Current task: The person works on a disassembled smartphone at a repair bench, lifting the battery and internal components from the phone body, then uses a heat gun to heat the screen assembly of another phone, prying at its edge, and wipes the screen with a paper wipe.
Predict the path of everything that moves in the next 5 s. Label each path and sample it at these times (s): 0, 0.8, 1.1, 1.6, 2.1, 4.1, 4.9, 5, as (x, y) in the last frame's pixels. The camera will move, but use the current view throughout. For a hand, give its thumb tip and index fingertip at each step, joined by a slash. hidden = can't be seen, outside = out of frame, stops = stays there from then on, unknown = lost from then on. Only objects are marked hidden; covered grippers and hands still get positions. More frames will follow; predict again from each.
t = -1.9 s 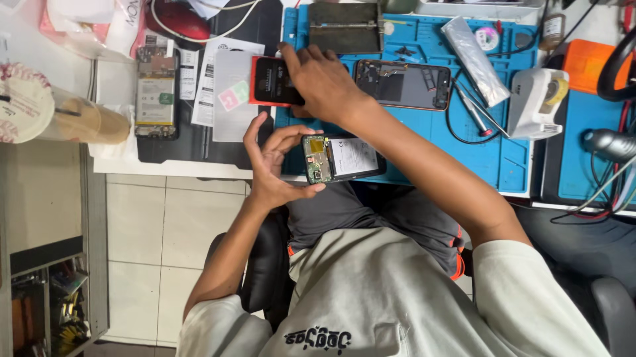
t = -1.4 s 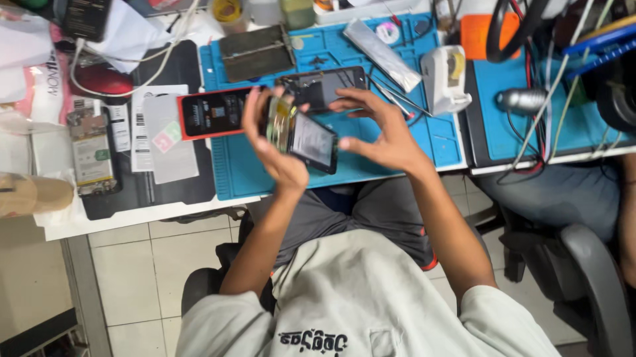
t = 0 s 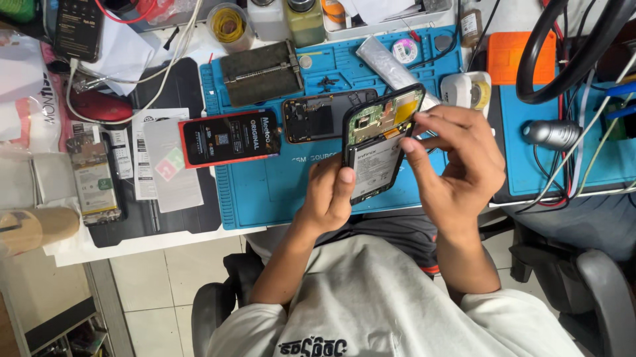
opened smartphone body: (380, 144) (318, 123) (319, 128) (243, 141) (208, 166) (263, 161) (336, 127) (335, 130)
white-labelled phone battery: (376, 167) (327, 139) (327, 144) (255, 153) (225, 176) (273, 171) (350, 142) (351, 145)
left hand: (350, 169)/(362, 162) (287, 140)/(338, 109) (279, 144)/(338, 111) (215, 165)/(252, 112) (178, 186)/(219, 133) (228, 171)/(279, 122) (279, 152)/(357, 97) (275, 155)/(355, 101)
right hand: (408, 139)/(425, 117) (374, 164)/(380, 143) (371, 164)/(374, 144) (439, 123)/(439, 117) (436, 82)/(434, 74) unknown

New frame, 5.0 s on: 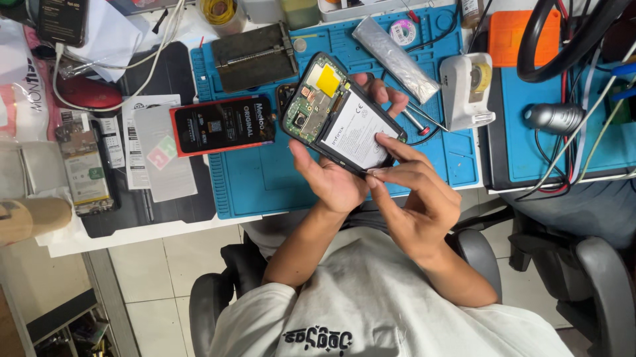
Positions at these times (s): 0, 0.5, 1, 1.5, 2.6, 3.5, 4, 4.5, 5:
opened smartphone body: (343, 117) (326, 135) (325, 140) (321, 142) (303, 164) (309, 163) (315, 172) (315, 169) (317, 178)
white-labelled phone battery: (359, 132) (345, 144) (344, 147) (337, 146) (319, 158) (324, 157) (331, 165) (331, 160) (331, 167)
small pry pick: (364, 174) (360, 181) hidden hidden hidden (358, 191) hidden hidden hidden
left hand: (283, 144)/(362, 87) (271, 181)/(335, 110) (253, 183)/(319, 106) (255, 191)/(315, 110) (252, 223)/(283, 127) (249, 223)/(284, 137) (266, 239)/(299, 142) (280, 236)/(294, 139) (293, 250)/(294, 153)
right hand: (369, 177)/(381, 172) (369, 186)/(377, 180) (378, 186)/(391, 177) (372, 180)/(374, 173) (356, 187)/(358, 182) (358, 192)/(362, 190) (341, 210)/(340, 199) (334, 206)/(337, 197) (338, 200)/(342, 206)

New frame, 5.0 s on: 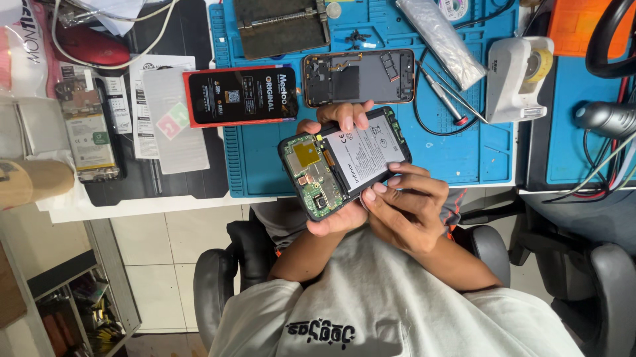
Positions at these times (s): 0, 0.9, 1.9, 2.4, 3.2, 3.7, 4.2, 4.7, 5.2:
opened smartphone body: (344, 163) (350, 153) (348, 153) (360, 148) (408, 133) (442, 189) (443, 210) (432, 203) (426, 197)
white-labelled phone battery: (364, 153) (368, 149) (370, 145) (384, 137) (464, 122) (465, 155) (460, 170) (458, 172) (451, 175)
left hand: (315, 238)/(323, 133) (303, 214)/(332, 112) (335, 214)/(338, 111) (308, 190)/(362, 112) (375, 84)/(445, 85) (444, 149)/(475, 121) (446, 176)/(477, 143) (426, 161)/(473, 136) (418, 141)/(479, 133)
right hand: (361, 187)/(367, 195) (373, 186)/(379, 183) (362, 176)/(375, 173) (413, 157)/(427, 158) (495, 123)/(485, 114) (495, 155)/(487, 148) (496, 170)/(488, 167) (488, 168)/(468, 160) (477, 162)/(454, 159)

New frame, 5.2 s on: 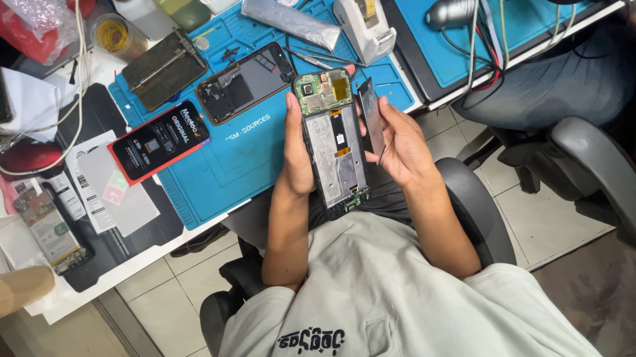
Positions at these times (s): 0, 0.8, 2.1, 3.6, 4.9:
opened smartphone body: (332, 142) (331, 130) (307, 126) (279, 152) (275, 148)
white-labelled phone battery: (372, 121) (376, 110) (365, 102) (307, 72) (243, 69)
left hand: (284, 93)/(349, 67) (278, 83)/(348, 62) (298, 120)/(297, 54) (284, 183)/(228, 149) (449, 252)/(445, 262)
right hand: (386, 98)/(365, 106) (394, 92)/(367, 97) (396, 87)/(376, 88) (353, 49)/(357, 54) (246, 48)/(247, 41)

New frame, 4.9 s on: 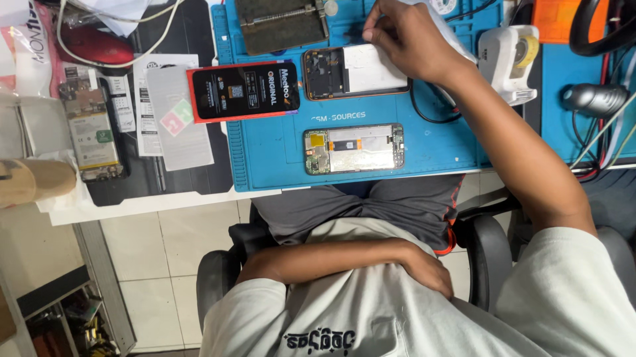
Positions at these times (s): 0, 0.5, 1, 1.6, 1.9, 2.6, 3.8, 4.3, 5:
opened smartphone body: (354, 149) (354, 149) (354, 149) (356, 149) (368, 134) (377, 135) (392, 110) (476, 136) (495, 157)
small pry pick: hidden hidden (410, 104) (394, 72) stops
left hand: (452, 300)/(441, 304) (458, 284)/(451, 286) (338, 180)/(325, 130) (331, 183)/(308, 109) (355, 155)/(332, 77) (327, 80)/(391, 67) (364, 57)/(416, 26) (472, 82)/(516, 49) (490, 122)/(533, 79)
right hand: (368, 36)/(372, 30) (394, 44)/(396, 44) (421, 100)/(420, 94) (396, 88)/(399, 68) (391, 129)/(392, 108) (395, 117)/(397, 110) (416, 162)/(415, 156) (475, 180)/(480, 180) (459, 199)/(502, 177)

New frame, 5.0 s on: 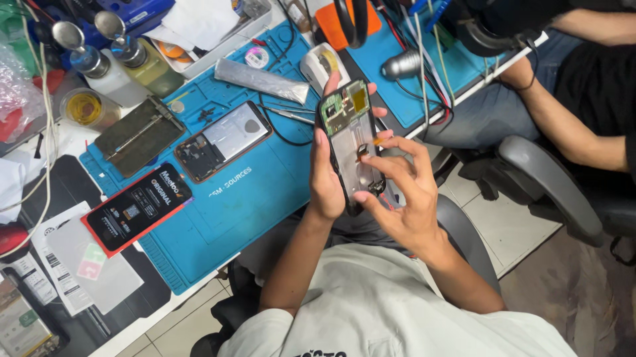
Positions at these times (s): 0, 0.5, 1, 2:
opened smartphone body: (352, 147) (293, 148) (262, 171) (233, 172)
left hand: (311, 131)/(333, 80) (270, 148)/(258, 99) (260, 180)/(214, 119) (254, 176)/(145, 139)
right hand: (354, 193)/(369, 158) (308, 204)/(311, 160) (288, 213)/(277, 181) (286, 187)/(263, 179)

